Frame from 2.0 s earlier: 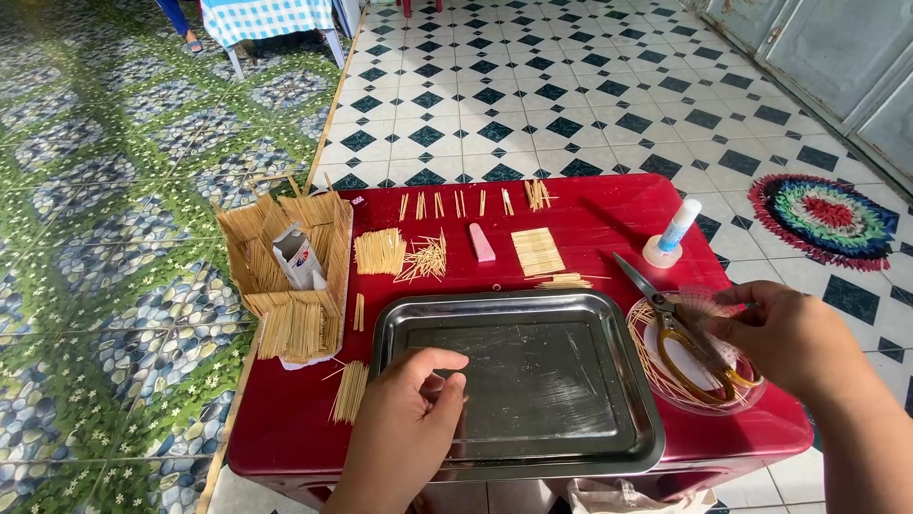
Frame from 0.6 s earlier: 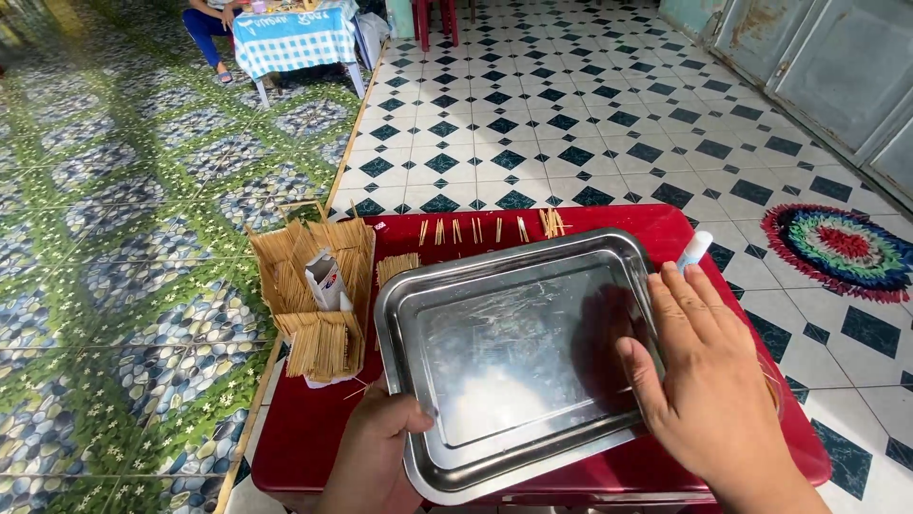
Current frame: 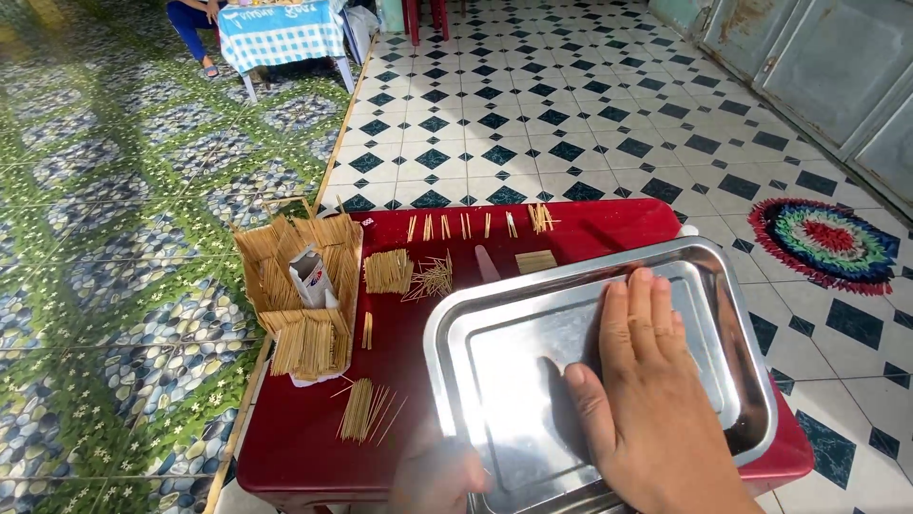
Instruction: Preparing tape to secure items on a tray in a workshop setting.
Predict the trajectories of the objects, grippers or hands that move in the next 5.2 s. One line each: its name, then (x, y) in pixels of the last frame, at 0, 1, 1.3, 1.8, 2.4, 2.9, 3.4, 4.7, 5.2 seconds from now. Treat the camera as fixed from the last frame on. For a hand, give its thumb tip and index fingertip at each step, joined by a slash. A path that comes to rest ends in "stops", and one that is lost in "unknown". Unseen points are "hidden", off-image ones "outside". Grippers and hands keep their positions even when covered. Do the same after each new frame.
stainless steel tray: (599, 374) (576, 347) (556, 351) (527, 360) (590, 366) (557, 383) (513, 400) (497, 401) (497, 401)
small bunch of toothpicks: (362, 410) (362, 410) (362, 410) (365, 406) (367, 402) (359, 397) (345, 398) (345, 399) (337, 400)
left hand: (481, 477)/(470, 407) (449, 452)/(457, 377) (441, 447)/(453, 384) (381, 421)/(377, 405) (402, 412)/(343, 402) (377, 409)/(344, 415) (351, 407)/(326, 413) (340, 412)/(328, 429) (335, 412)/(321, 436)
right hand: (571, 360)/(617, 278) (476, 465)/(448, 389) (469, 481)/(447, 396) (691, 313)/(688, 286) (699, 326)/(703, 359) (659, 341)/(675, 374) (619, 367)/(633, 361) (426, 506)/(414, 512) unknown

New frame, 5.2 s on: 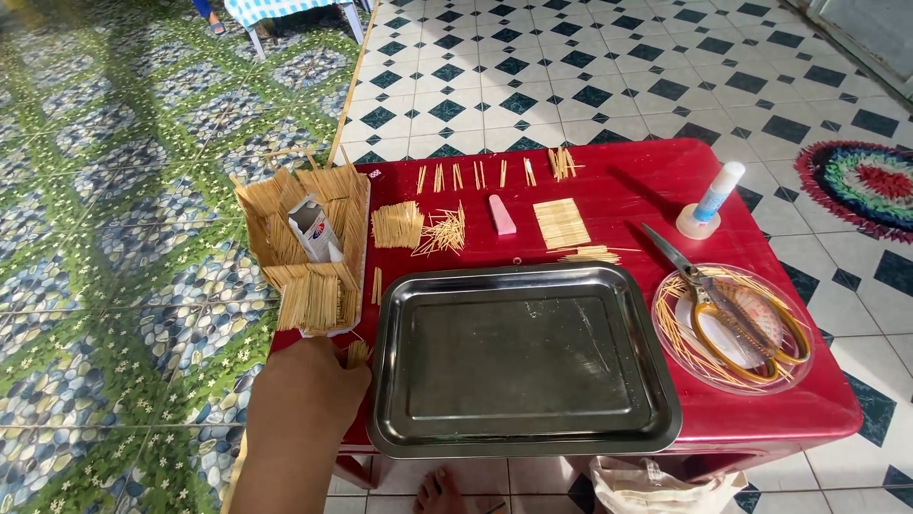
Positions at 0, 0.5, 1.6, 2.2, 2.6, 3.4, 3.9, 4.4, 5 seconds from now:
small bunch of toothpicks: (355, 357) (357, 361) (353, 375) stops
left hand: (354, 369)/(341, 392) (357, 370)/(340, 390) (477, 421)/(507, 399) (460, 435)/(469, 455) (457, 428)/(473, 401) (453, 428)/(476, 380) (468, 404)/(476, 380) (486, 374)/(493, 355) (489, 377)/(495, 358)

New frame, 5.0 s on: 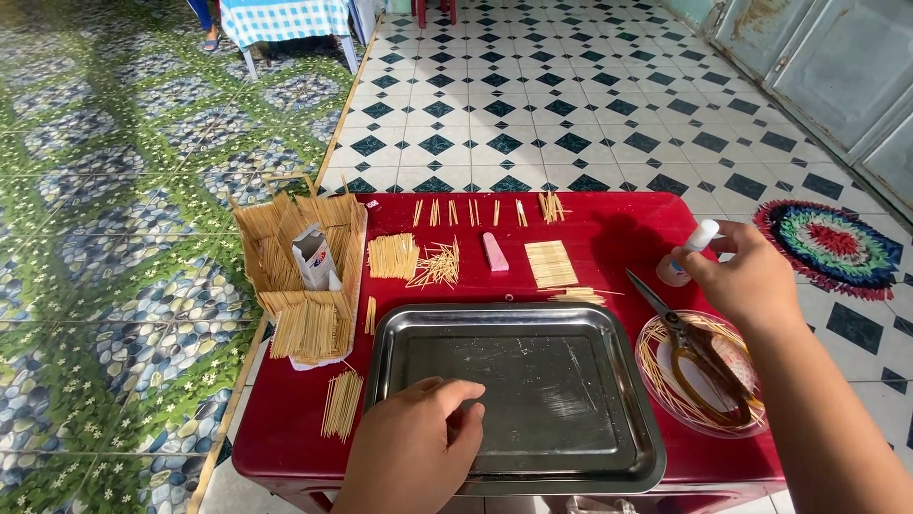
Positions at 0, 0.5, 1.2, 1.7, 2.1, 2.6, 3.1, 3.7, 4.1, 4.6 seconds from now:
white and blue glue bottle: (693, 247) (739, 251) (656, 282) stops
roll of clear tape: (672, 271) (672, 271) (672, 271) (673, 262) (687, 262) (549, 351) (510, 375) (502, 391) (518, 385) (516, 392)
left hand: (475, 408)/(481, 390) (474, 406)/(479, 391) (474, 406)/(478, 395) (476, 407)/(478, 394) (473, 405)/(478, 394) (508, 393)/(511, 365) (499, 389)/(514, 375) (503, 407)/(514, 386) (508, 400)/(509, 377) (506, 400)/(511, 379)
right hand: (680, 249)/(714, 238) (722, 248)/(730, 256) (728, 263)/(749, 234) (691, 270)/(668, 269) (696, 269)/(685, 261) (561, 385)/(557, 340) (525, 414)/(514, 351) (517, 415)/(504, 385) (526, 410)/(521, 357) (524, 414)/(525, 379)

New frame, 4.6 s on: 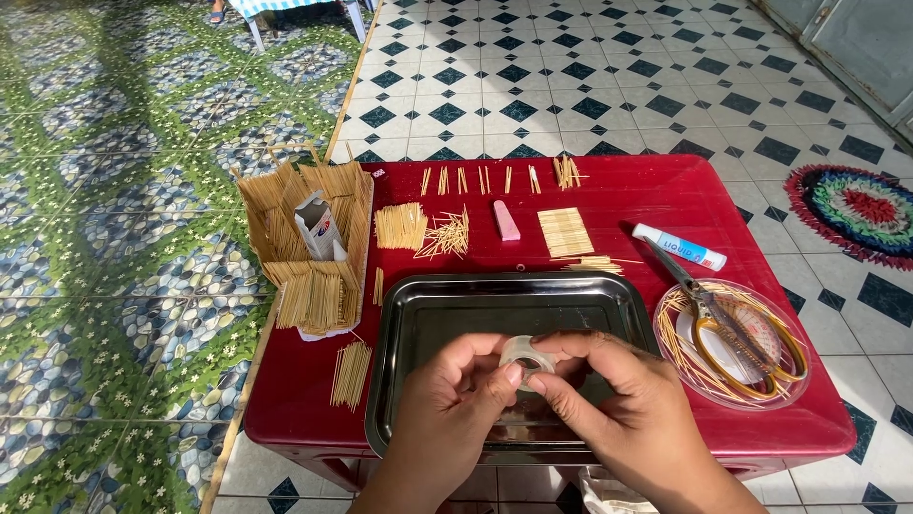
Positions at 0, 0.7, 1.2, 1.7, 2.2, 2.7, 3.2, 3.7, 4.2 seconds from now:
roll of clear tape: (526, 363) (525, 370) (520, 364) (533, 363) (535, 371) (542, 381) (525, 362) (526, 375) (516, 372)
left hand: (516, 371)/(522, 350) (515, 366)/(524, 353) (513, 365)/(517, 345) (526, 381)/(532, 363) (522, 375)/(525, 351) (525, 380)/(537, 364) (520, 372)/(526, 362) (518, 371)/(527, 369) (509, 366)/(516, 354)

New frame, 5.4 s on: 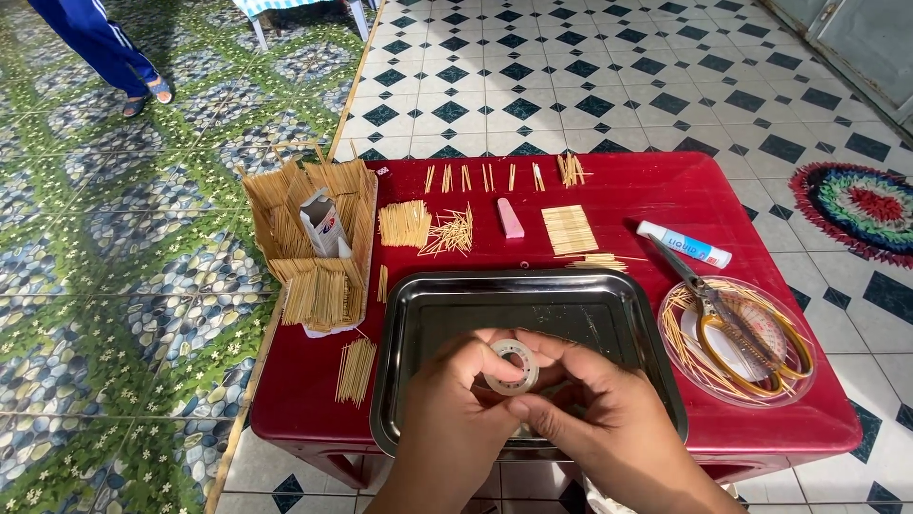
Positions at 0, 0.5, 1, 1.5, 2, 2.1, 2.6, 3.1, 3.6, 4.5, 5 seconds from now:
roll of clear tape: (509, 367) (526, 369) (519, 366) (523, 372) (524, 373) (521, 373) (535, 387) (536, 388) (535, 388) (539, 394) (532, 381)
left hand: (530, 396)/(516, 380) (517, 367)/(509, 329) (511, 364)/(507, 324) (512, 367)/(510, 327) (514, 367)/(509, 327) (511, 366)/(508, 328) (527, 379)/(524, 340) (524, 380)/(525, 342) (525, 379)/(526, 343) (530, 386)/(523, 332) (525, 379)/(523, 342)
right hand: (520, 405)/(517, 341) (530, 403)/(528, 341) (533, 404)/(533, 350) (532, 408)/(531, 354) (530, 412)/(535, 360) (529, 413)/(538, 361) (522, 433)/(559, 386) (522, 432)/(559, 385) (522, 431)/(555, 385) (564, 388)/(524, 361) (542, 407)/(539, 356)

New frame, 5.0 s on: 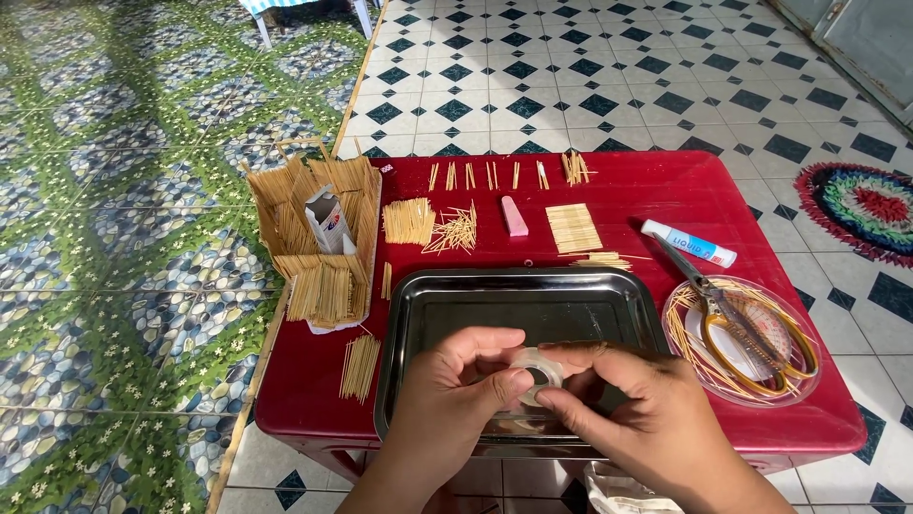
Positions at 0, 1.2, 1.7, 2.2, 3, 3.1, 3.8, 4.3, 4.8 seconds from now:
roll of clear tape: (534, 377) (534, 383) (536, 385) (538, 390) (536, 389) (533, 388) (530, 380) (534, 392) (534, 396)
left hand: (527, 376)/(525, 338) (534, 381)/(527, 338) (534, 384)/(530, 341) (536, 385)/(531, 343) (533, 382)/(529, 341) (533, 383)/(529, 340) (545, 398)/(531, 342) (542, 391)/(538, 360) (543, 394)/(540, 365)
right hand: (544, 403)/(542, 353) (543, 410)/(550, 379) (537, 419)/(558, 387) (538, 422)/(559, 396) (536, 420)/(549, 395) (537, 417)/(553, 393) (556, 411)/(528, 363) (529, 435)/(554, 387) (529, 437)/(548, 387)

